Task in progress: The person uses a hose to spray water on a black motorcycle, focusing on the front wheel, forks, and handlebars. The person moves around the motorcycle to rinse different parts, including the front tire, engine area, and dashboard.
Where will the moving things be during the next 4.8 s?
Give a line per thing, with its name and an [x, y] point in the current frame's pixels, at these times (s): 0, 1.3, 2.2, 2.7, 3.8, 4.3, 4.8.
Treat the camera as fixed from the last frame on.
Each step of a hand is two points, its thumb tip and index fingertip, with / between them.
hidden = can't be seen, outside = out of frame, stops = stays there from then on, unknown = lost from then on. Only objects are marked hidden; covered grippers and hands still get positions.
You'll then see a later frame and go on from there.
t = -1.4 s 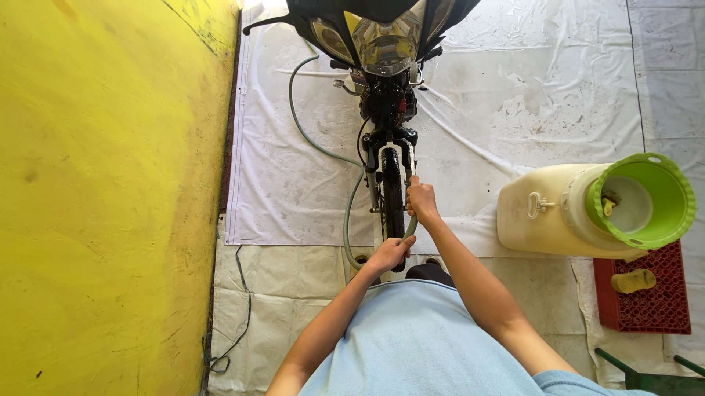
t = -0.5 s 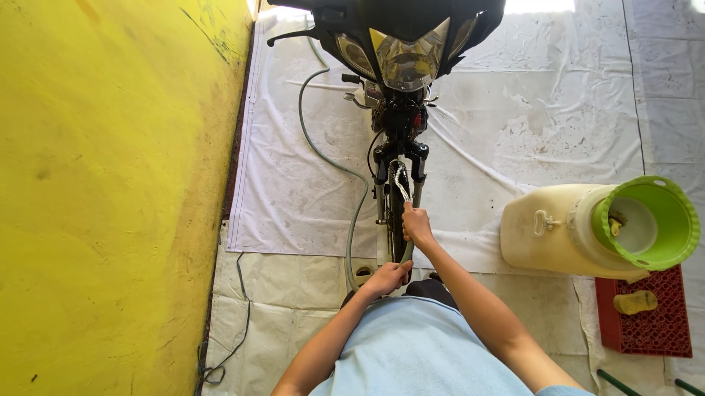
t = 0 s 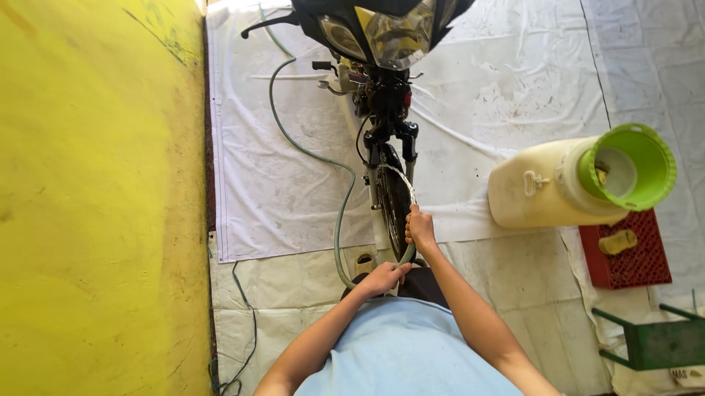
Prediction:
green garden hose: [408, 254] [312, 223] [361, 200] [315, 186] [273, 117] [225, 81] [221, 45]
left hand: [411, 262]/[401, 283] [314, 234]/[320, 254] [368, 211]/[371, 231] [321, 197]/[327, 218] [280, 129]/[281, 152] [217, 87]/[214, 107] [208, 41]/[199, 56]
right hand: [413, 204]/[413, 221] [305, 168]/[306, 187] [348, 144]/[352, 164] [301, 128]/[303, 149] [271, 62]/[270, 80] [250, 40]/[244, 54] [266, 31]/[255, 38]

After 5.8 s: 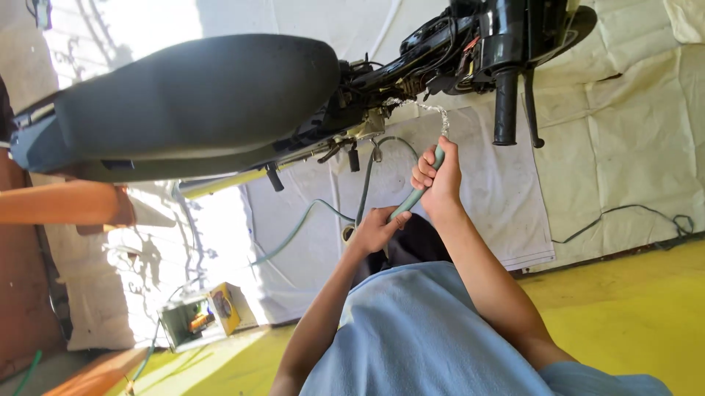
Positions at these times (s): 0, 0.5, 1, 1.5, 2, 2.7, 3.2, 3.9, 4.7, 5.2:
green garden hose: [409, 201] [429, 180] [373, 157] [383, 139] [393, 97] [385, 54] [382, 33] [362, 3] outside outside
left hand: [405, 214]/[398, 231] [424, 192]/[409, 209] [367, 168]/[356, 186] [371, 149]/[352, 165] [381, 106]/[361, 124] [376, 69]/[355, 91] [368, 51]/[348, 68] [352, 24]/[334, 45] [347, 7]/[330, 31] outside/[323, 19]
right hand: [445, 135]/[436, 160] [491, 117]/[474, 143] [449, 98]/[425, 126] [463, 95]/[439, 118] [473, 51]/[448, 74] outside/[439, 21] outside/[437, 2] outside outside outside

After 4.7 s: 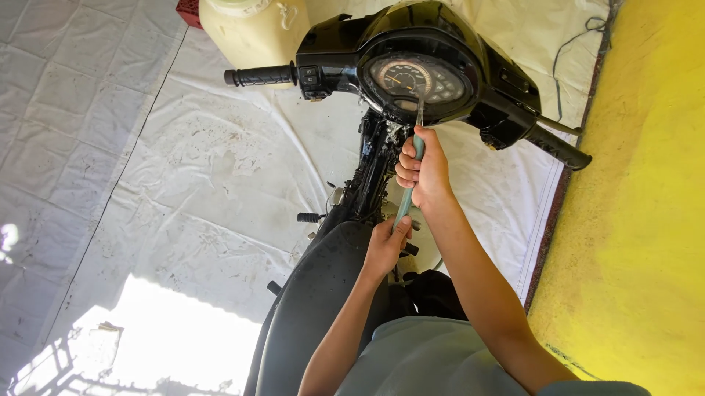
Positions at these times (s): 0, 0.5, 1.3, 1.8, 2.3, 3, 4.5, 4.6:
green garden hose: [404, 205] [382, 200] [359, 196] [342, 189] [324, 189] [315, 169] [357, 168] [360, 172]
left hand: [403, 215]/[408, 240] [383, 214]/[392, 237] [365, 207]/[380, 230] [349, 201]/[366, 219] [332, 200]/[353, 216] [319, 181]/[343, 196] [361, 180]/[377, 201] [362, 184]/[380, 204]
right hand: [418, 126]/[417, 153] [382, 123]/[386, 151] [343, 117]/[352, 147] [316, 114]/[325, 141] [289, 119]/[299, 145] [277, 99]/[288, 124] [337, 88]/[343, 118] [343, 95]/[348, 123]

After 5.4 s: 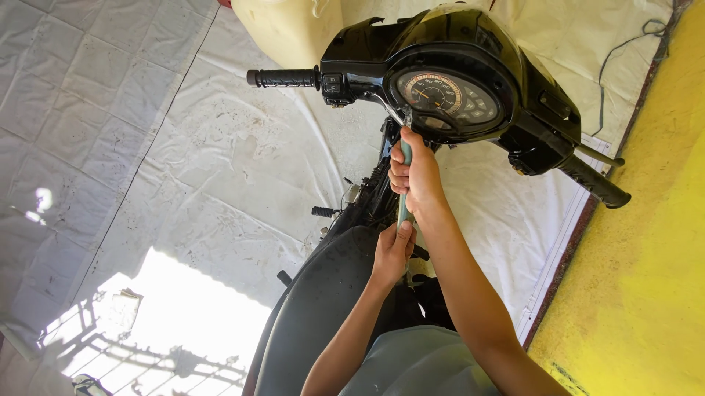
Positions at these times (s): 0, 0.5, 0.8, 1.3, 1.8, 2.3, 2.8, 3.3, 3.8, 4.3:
green garden hose: [403, 209] [392, 190] [391, 188] [420, 192] [472, 212] [496, 251] [523, 269] [537, 280] [540, 284] [521, 273]
left hand: [403, 220]/[414, 243] [390, 204]/[404, 226] [389, 201]/[406, 222] [415, 204]/[425, 227] [466, 224]/[467, 248] [494, 259]/[485, 288] [519, 278]/[503, 305] [532, 286]/[514, 313] [534, 290]/[518, 317] [515, 280]/[506, 305]
right hand: [407, 127]/[403, 159] [388, 109]/[390, 139] [385, 104]/[386, 136] [435, 105]/[431, 139] [513, 132]/[500, 163] [533, 178]/[519, 206] [579, 203]/[560, 229] [600, 217]/[578, 240] [603, 221]/[578, 245] [582, 210]/[559, 232]

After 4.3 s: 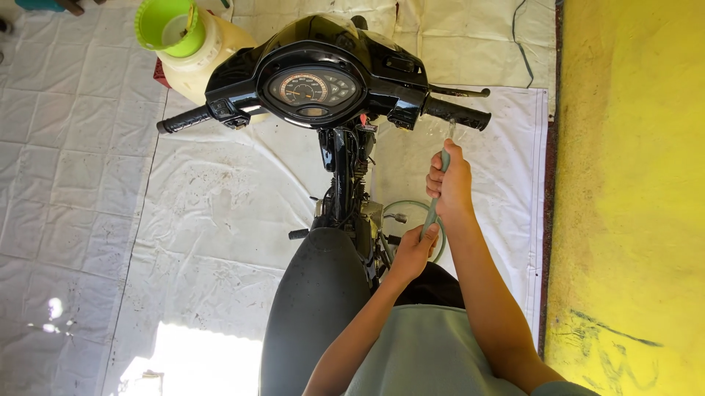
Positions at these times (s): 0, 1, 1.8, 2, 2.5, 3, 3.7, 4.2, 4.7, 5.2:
green garden hose: [430, 213] [393, 193] [365, 186] [364, 184] [361, 178] [359, 178] [332, 186] [307, 191] [288, 192] [269, 189]
left hand: [432, 223]/[433, 247] [393, 204]/[402, 228] [371, 195]/[381, 219] [371, 193]/[381, 215] [369, 189]/[378, 211] [367, 188]/[377, 211] [339, 196]/[354, 214] [317, 199]/[336, 213] [299, 200]/[320, 212] [280, 198]/[303, 207]
right hand: [449, 141]/[441, 166] [394, 121]/[393, 148] [358, 105]/[361, 135] [358, 104]/[361, 133] [354, 97]/[359, 127] [351, 98]/[356, 128] [310, 112]/[319, 139] [267, 129]/[279, 154] [243, 136]/[256, 159] [220, 137]/[234, 156]

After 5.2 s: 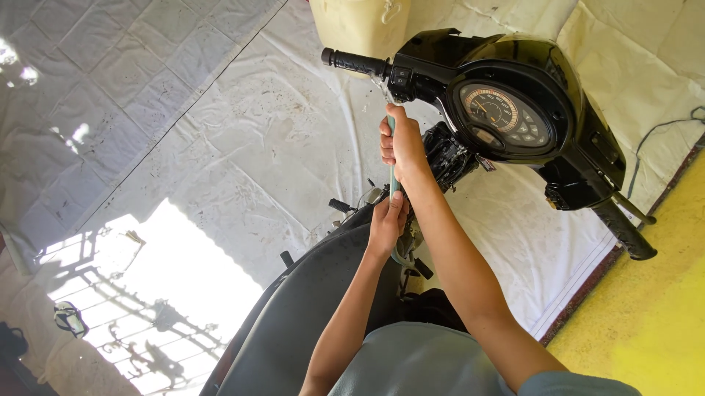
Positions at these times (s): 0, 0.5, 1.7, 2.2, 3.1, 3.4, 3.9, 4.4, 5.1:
green garden hose: [394, 180] [387, 181] [402, 176] [410, 186] [439, 189] [447, 192] [470, 207] [488, 224] [520, 289]
left hand: [394, 192]/[407, 213] [389, 191]/[403, 211] [403, 187]/[415, 209] [409, 197]/[421, 218] [435, 201]/[443, 225] [443, 203]/[451, 227] [463, 217]/[467, 242] [481, 235]/[480, 259] [515, 297]/[507, 321]
right hand: [390, 106]/[389, 133] [376, 109]/[377, 135] [398, 101]/[397, 129] [409, 111]/[407, 138] [451, 110]/[445, 140] [451, 112]/[446, 143] [494, 128]/[483, 157] [528, 151]/[514, 178] [569, 227]/[550, 249]

